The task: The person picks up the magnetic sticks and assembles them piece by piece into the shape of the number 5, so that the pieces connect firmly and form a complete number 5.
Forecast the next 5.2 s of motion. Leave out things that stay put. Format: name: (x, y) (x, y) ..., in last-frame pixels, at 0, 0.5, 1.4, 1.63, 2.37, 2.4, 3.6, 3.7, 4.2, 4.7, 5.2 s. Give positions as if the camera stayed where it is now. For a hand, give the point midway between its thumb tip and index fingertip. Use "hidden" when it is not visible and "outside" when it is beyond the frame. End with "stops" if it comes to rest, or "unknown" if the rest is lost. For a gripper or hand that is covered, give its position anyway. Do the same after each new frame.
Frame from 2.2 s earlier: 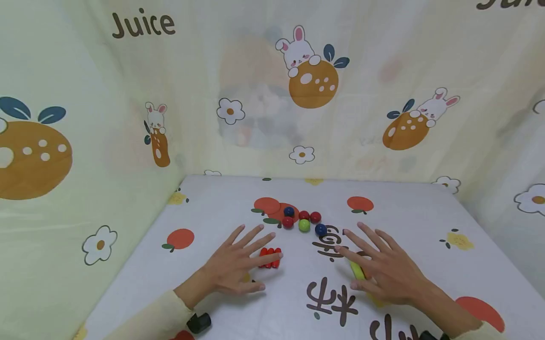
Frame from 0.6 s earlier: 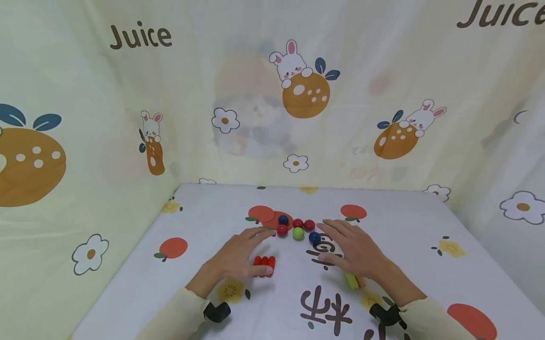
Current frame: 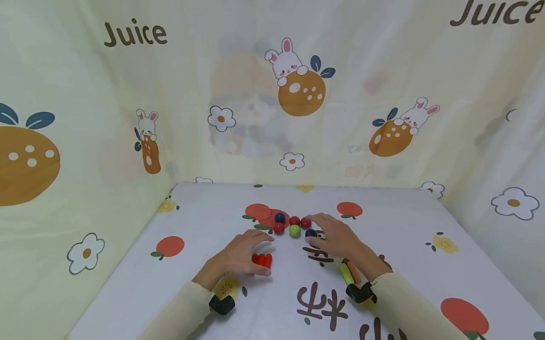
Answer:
blue magnetic ball: (311, 235) (311, 235) (312, 237) (312, 237) (313, 246) (313, 246) (314, 250) stops
red magnetic stick: (268, 262) (268, 262) (270, 262) (269, 260) (268, 243) (267, 242) (285, 242) (289, 244) (298, 250) stops
left hand: (281, 252) (281, 259) (281, 260) (281, 258) (280, 241) (280, 240) (294, 240) (297, 242) (306, 248) stops
right hand: (314, 228) (315, 232) (314, 235) (315, 236) (316, 244) (316, 244) (316, 250) stops

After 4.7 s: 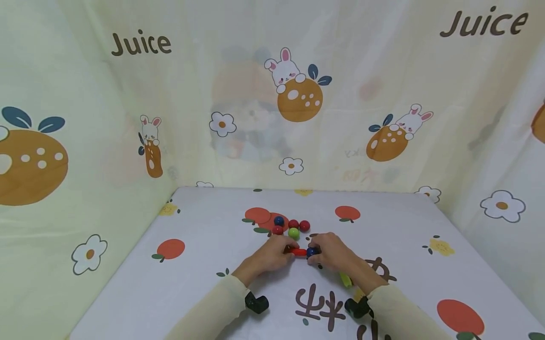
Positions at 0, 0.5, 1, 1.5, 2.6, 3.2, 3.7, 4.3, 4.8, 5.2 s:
red magnetic ball: (278, 230) (278, 230) hidden hidden (274, 237) (276, 244) (280, 248) (283, 246) (284, 243) (284, 242)
left hand: (305, 250) (302, 248) (297, 236) (294, 224) (288, 237) (289, 245) (293, 248) (296, 247) (296, 243) (295, 241)
right hand: (315, 252) (315, 253) (316, 251) (315, 250) (315, 250) (315, 250) (315, 251) (315, 248) (316, 241) (317, 240)

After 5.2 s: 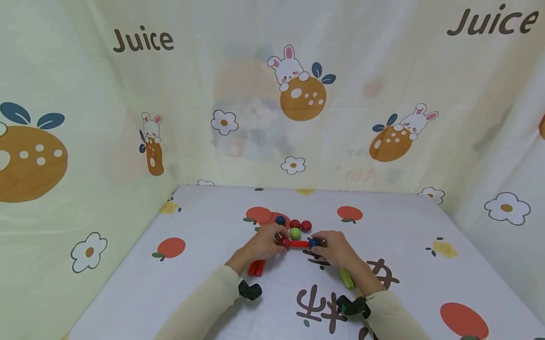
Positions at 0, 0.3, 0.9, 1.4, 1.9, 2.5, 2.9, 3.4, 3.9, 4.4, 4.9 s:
red magnetic stick: (260, 268) (260, 268) (260, 268) (260, 266) (263, 265) (272, 256) (278, 254) (282, 255) stops
left hand: (297, 241) (294, 240) (277, 249) (274, 264) (277, 264) (285, 255) (290, 253) (294, 254) (297, 250) (296, 240) (298, 238)
right hand: (319, 241) (319, 241) (319, 241) (319, 241) (319, 241) (319, 241) (319, 241) (319, 241) (319, 241) (319, 231) (313, 220)

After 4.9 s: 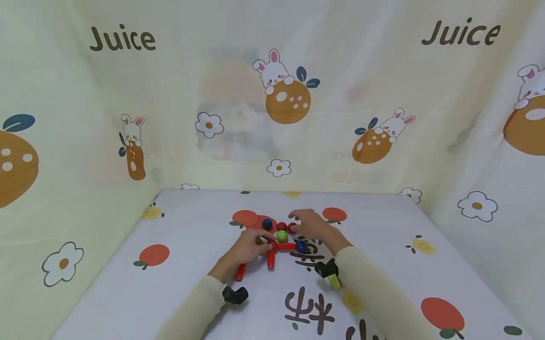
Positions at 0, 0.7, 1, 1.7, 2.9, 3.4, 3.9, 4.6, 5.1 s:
red magnetic ball: (292, 228) (292, 226) (291, 225) (288, 235) (279, 261) (272, 270) stops
right hand: (299, 222) (298, 226) (297, 224) (293, 235) (285, 260) (279, 269) (279, 269) (285, 261) (301, 255)

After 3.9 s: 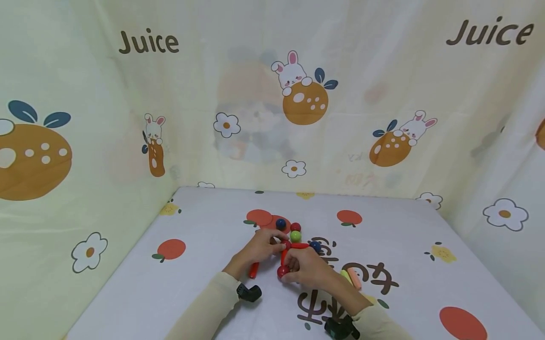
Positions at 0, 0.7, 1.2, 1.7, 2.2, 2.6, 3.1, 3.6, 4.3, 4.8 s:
pink magnetic stick: (355, 278) (355, 278) (355, 278) (355, 278) (355, 278) (354, 279) (352, 272) (349, 256) (321, 252) (307, 255)
right hand: (293, 270) (298, 261) (315, 257) (340, 260) (354, 264) (355, 267) (360, 269) (352, 254) (326, 253) (312, 256)

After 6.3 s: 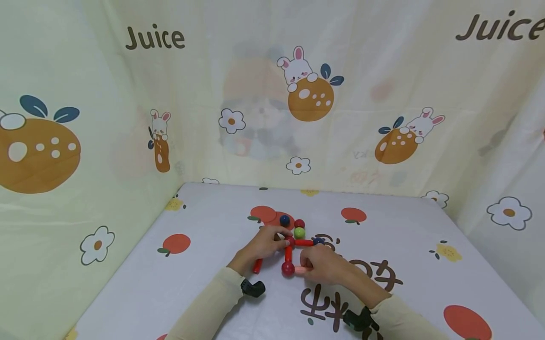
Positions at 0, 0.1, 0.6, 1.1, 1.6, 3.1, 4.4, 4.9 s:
green magnetic ball: (299, 232) (299, 232) (299, 232) (299, 232) (298, 233) (308, 231) (320, 267) (319, 268)
right hand: (309, 269) (308, 268) (310, 251) (309, 242) (305, 230) (312, 229) (323, 265) (318, 269)

